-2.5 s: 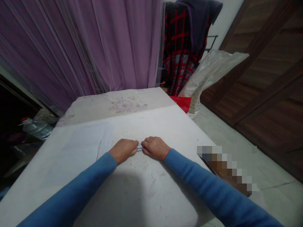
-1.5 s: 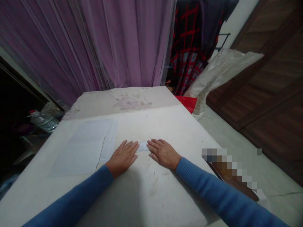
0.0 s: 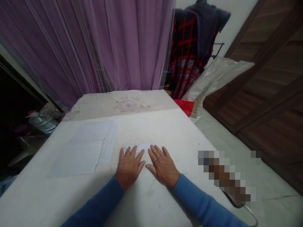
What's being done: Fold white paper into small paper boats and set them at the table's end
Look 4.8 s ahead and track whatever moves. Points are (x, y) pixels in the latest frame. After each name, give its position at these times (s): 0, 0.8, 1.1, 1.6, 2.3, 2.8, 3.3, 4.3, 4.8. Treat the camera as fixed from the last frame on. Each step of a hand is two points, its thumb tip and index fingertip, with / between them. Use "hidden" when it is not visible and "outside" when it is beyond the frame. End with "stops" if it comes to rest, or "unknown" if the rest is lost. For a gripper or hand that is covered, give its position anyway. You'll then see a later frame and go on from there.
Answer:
white folded paper boat: (143, 148) (138, 148) (140, 147) (146, 151) (150, 148) (147, 149) (149, 153) stops
left hand: (144, 161)/(144, 151) (127, 151)/(126, 143) (131, 152)/(134, 145) (137, 151)/(140, 152) (138, 151)/(144, 146) (141, 143)/(142, 136) (143, 150)/(143, 142) (145, 148)/(143, 144) (147, 150)/(143, 146)
right hand: (148, 165)/(148, 150) (151, 155)/(150, 142) (150, 150)/(149, 138) (152, 148)/(151, 148) (155, 145)/(154, 146) (152, 146)/(152, 147) (151, 145)/(151, 147) (153, 148)/(153, 150) (153, 146)/(153, 144)

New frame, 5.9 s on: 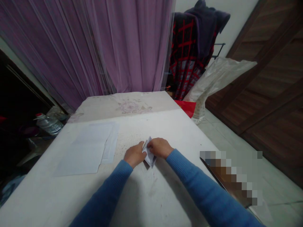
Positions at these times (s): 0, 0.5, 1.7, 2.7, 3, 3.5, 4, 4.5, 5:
white folded paper boat: (149, 154) (149, 154) (148, 150) (144, 149) (142, 149) stops
left hand: (144, 152)/(144, 143) (146, 155)/(141, 146) (138, 146)/(144, 140) (140, 149)/(139, 143) (144, 149)/(137, 141) (144, 150)/(137, 140) (143, 151)/(136, 140) (142, 151)/(136, 140) (142, 149)/(138, 141)
right hand: (151, 149)/(148, 148) (153, 147)/(151, 146) (157, 148)/(153, 141) (148, 155)/(150, 143) (149, 152)/(148, 146) (147, 150)/(144, 152) (148, 149)/(147, 147) (151, 149)/(150, 150) (147, 153)/(145, 151)

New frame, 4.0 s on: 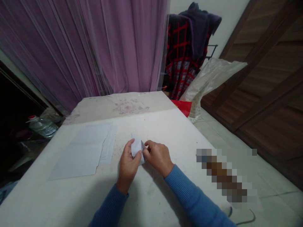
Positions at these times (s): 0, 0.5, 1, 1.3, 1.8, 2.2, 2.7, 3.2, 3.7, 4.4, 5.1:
white folded paper boat: (138, 149) (139, 150) (139, 150) (144, 151) (149, 151) (145, 155) (146, 152) (148, 154) (152, 153) (148, 152) (148, 149)
left hand: (141, 151)/(134, 140) (139, 151)/(133, 141) (140, 149)/(136, 142) (136, 147)/(135, 140) (139, 149)/(141, 151) (140, 149)/(141, 151) (148, 161)/(151, 161) (150, 163)/(152, 164) (149, 162)/(149, 159) (141, 144)/(140, 145) (141, 144)/(140, 144)
right hand: (146, 149)/(144, 147) (149, 149)/(147, 150) (145, 153)/(143, 151) (147, 149)/(146, 153) (154, 141)/(150, 149) (153, 154)/(147, 153) (151, 155)/(148, 157) (151, 153)/(148, 155) (158, 145)/(156, 142) (161, 151)/(158, 150) (157, 153)/(155, 147)

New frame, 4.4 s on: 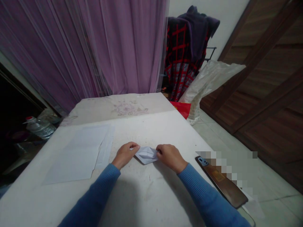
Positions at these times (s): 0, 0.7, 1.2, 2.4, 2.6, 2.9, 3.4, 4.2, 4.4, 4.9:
white folded paper boat: (146, 155) (146, 152) (148, 154) (147, 152) (146, 153) (145, 150) (148, 151) (147, 149) (148, 150) (149, 146)
left hand: (139, 147)/(138, 147) (138, 146)/(138, 147) (143, 154)/(139, 144) (142, 144)/(147, 148) (141, 145)/(146, 148) (141, 144)/(145, 147) (142, 145)/(143, 149) (140, 149)/(139, 148) (142, 143)/(140, 144) (140, 136)/(139, 142)
right hand: (159, 153)/(156, 153) (154, 156)/(153, 149) (151, 148)/(149, 146) (152, 154)/(148, 154) (149, 149)/(144, 149) (149, 147)/(143, 146) (149, 149)/(148, 148) (155, 163)/(153, 157) (155, 162)/(154, 164) (160, 157)/(159, 159)

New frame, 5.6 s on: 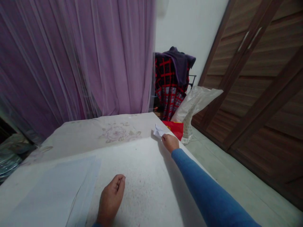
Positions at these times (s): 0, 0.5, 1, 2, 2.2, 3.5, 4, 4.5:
white paper sheet with handwriting: (50, 197) (50, 197) (50, 197) (64, 194) (61, 196) (120, 196) (126, 195) (153, 164)
left hand: (124, 179)/(125, 182) (124, 179)/(125, 181) (124, 180)/(125, 184) outside/(62, 209) outside/(51, 226) outside outside outside/(120, 215)
right hand: (163, 137)/(163, 139) (164, 138)/(163, 131) (162, 131)/(161, 132) (145, 181)/(144, 178) (146, 188)/(143, 183) (151, 212)/(145, 193) (149, 214)/(147, 204) (154, 165)/(147, 161)

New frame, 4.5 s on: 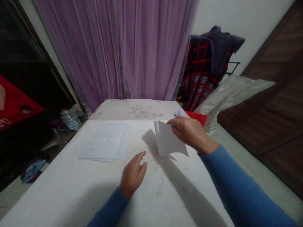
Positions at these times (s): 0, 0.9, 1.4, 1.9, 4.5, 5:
white paper sheet with handwriting: (169, 140) (170, 157) (170, 158) (171, 158) (168, 159) (168, 159)
creased white paper sheet: (103, 142) (104, 141) (100, 127) hidden (86, 146) (65, 151)
left hand: (144, 163)/(146, 153) (111, 155)/(111, 155) (94, 115)/(93, 115) unknown
right hand: (175, 126)/(169, 124) (158, 170)/(155, 171) (157, 171)/(155, 172) (156, 173)/(154, 174) (106, 165)/(109, 157) (110, 165)/(111, 165)

